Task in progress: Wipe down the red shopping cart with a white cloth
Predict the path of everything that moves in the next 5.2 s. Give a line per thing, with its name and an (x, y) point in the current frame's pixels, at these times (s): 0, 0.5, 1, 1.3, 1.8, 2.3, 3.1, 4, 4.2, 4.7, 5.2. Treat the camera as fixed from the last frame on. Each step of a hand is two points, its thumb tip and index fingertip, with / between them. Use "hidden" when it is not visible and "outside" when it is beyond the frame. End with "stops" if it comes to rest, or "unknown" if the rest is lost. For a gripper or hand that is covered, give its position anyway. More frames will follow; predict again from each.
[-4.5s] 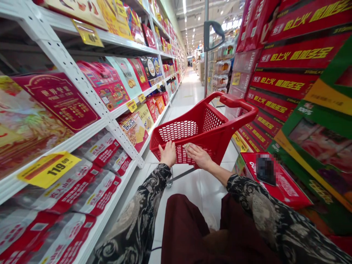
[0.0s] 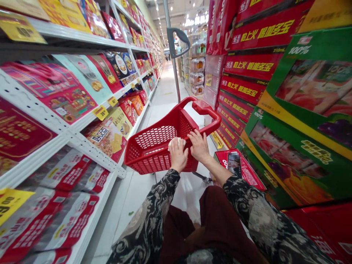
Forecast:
red shopping cart: (169, 141) (168, 140) (169, 138) (170, 138) (168, 138) (169, 138) (172, 134) (175, 135) (176, 135) (176, 135) (173, 138)
white cloth: (175, 143) (169, 146) (158, 151) (160, 151) (150, 156) (153, 155) (159, 160) (180, 158) (184, 157) (176, 151) (181, 150)
left hand: (184, 148)/(182, 139) (169, 148)/(168, 142) (157, 152)/(159, 147) (158, 153)/(159, 148) (146, 158)/(148, 155) (149, 157)/(151, 154) (154, 166)/(156, 160) (182, 165)/(179, 153) (183, 160)/(183, 152) (178, 151)/(178, 148) (164, 165)/(167, 159)
right hand: (193, 145)/(187, 135) (192, 145)/(186, 137) (194, 142)/(187, 133) (184, 150)/(178, 140) (180, 153)/(176, 142) (186, 148)/(179, 138) (178, 151)/(171, 142) (183, 158)/(181, 158) (186, 154)/(184, 154) (177, 156)/(176, 147) (183, 157)/(178, 150)

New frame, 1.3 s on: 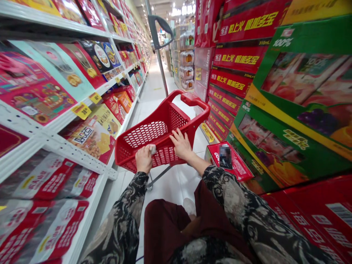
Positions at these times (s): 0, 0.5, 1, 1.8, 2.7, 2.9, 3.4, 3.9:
white cloth: (152, 150) (142, 155) (145, 154) (151, 159) (173, 155) (177, 153) (168, 148) (174, 147)
left hand: (150, 151)/(151, 146) (138, 158)/(140, 154) (140, 157)/(143, 153) (146, 165)/(148, 158) (175, 162)/(171, 150) (176, 156)/(175, 149) (170, 148)/(170, 145) (157, 163)/(160, 156)
right hand: (176, 146)/(170, 136) (173, 150)/(168, 139) (179, 145)/(171, 135) (171, 148)/(163, 140) (176, 155)/(174, 155) (178, 151)/(177, 151) (170, 153)/(168, 144) (176, 153)/(170, 147)

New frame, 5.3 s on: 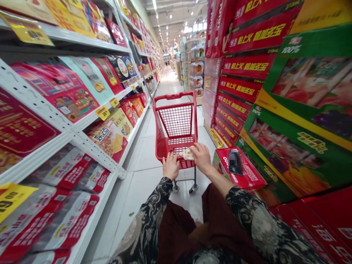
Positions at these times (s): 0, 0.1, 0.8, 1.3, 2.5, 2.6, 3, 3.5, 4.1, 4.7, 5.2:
red shopping cart: (177, 134) (177, 134) (176, 134) (173, 135) (176, 135) (176, 135) (178, 135) (176, 135) (174, 139) (164, 143) (159, 143)
white cloth: (187, 154) (187, 154) (184, 152) (188, 149) (175, 154) (185, 151) (168, 156) (187, 151) (183, 157) (172, 159) (179, 146)
left hand: (179, 161)/(177, 154) (180, 161)/(179, 154) (180, 163)/(181, 153) (169, 165)/(170, 157) (163, 161)/(166, 160) (163, 161)/(166, 160) (161, 163)/(165, 152) (162, 162)/(164, 152) (183, 156)/(182, 155) (174, 161)/(174, 159) (162, 167)/(163, 161)
right hand: (193, 154)/(189, 149) (192, 156)/(187, 152) (184, 159)/(180, 152) (188, 156)/(184, 150) (177, 159)/(172, 156) (184, 156)/(180, 153) (169, 162)/(165, 158) (190, 156)/(184, 152) (185, 157)/(183, 148) (171, 169)/(169, 156) (183, 150)/(177, 147)

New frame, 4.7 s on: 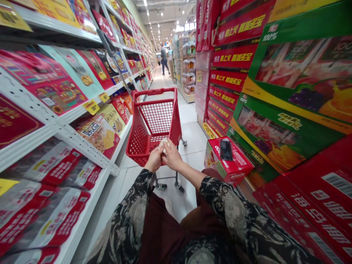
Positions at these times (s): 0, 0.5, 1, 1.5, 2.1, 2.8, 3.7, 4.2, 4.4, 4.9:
red shopping cart: (156, 130) (151, 132) (157, 127) (156, 125) (156, 125) (168, 122) (176, 122) stops
white cloth: (163, 145) (170, 134) (169, 140) (180, 130) (170, 139) (181, 135) (182, 136) (172, 138) (168, 141) (182, 137)
left hand: (166, 147)/(166, 146) (154, 155)/(155, 149) (165, 149)/(169, 147) (155, 152)/(154, 146) (156, 153)/(160, 149) (164, 151)/(168, 147) (163, 147)/(162, 141) (164, 148)/(163, 141) (163, 150)/(162, 142) (168, 149)/(166, 141)
right hand: (163, 156)/(161, 143) (174, 137)/(169, 135) (167, 148)/(165, 144) (184, 135)/(182, 125) (173, 143)/(168, 139) (184, 139)/(178, 134) (186, 142)/(180, 136) (176, 144)/(171, 137) (172, 147)/(165, 142) (187, 143)/(181, 135)

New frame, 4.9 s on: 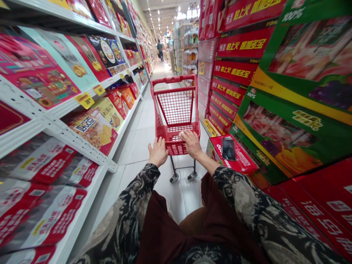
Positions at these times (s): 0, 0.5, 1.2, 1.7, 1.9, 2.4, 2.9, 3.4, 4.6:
red shopping cart: (176, 117) (178, 116) (178, 116) (178, 117) (178, 116) (180, 116) (176, 116) (168, 117) (161, 121)
white cloth: (182, 135) (169, 136) (172, 138) (183, 135) (176, 137) (190, 133) (184, 133) (190, 134) (187, 148)
right hand: (188, 141)/(181, 134) (174, 144)/(167, 139) (177, 145)/(171, 143) (186, 142)/(180, 137) (182, 145)/(175, 141) (194, 140)/(187, 134) (187, 140)/(181, 134) (193, 143)/(186, 139) (192, 152)/(191, 145)

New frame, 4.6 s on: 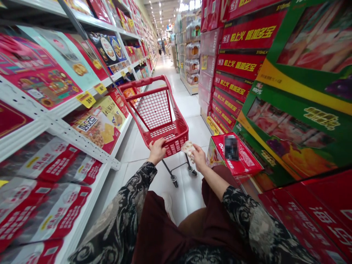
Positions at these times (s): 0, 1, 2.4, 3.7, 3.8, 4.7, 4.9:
white cloth: (188, 147) (177, 153) (169, 141) (168, 141) (170, 143) (182, 147) (185, 136)
left hand: (163, 148)/(168, 141) (183, 149)/(181, 149) (158, 152)/(166, 140) unknown
right hand: (192, 152)/(191, 144) (176, 162)/(173, 145) (175, 150)/(168, 144) (175, 151)/(167, 146) (176, 152)/(168, 149) (189, 156)/(181, 150) (191, 145)/(186, 134)

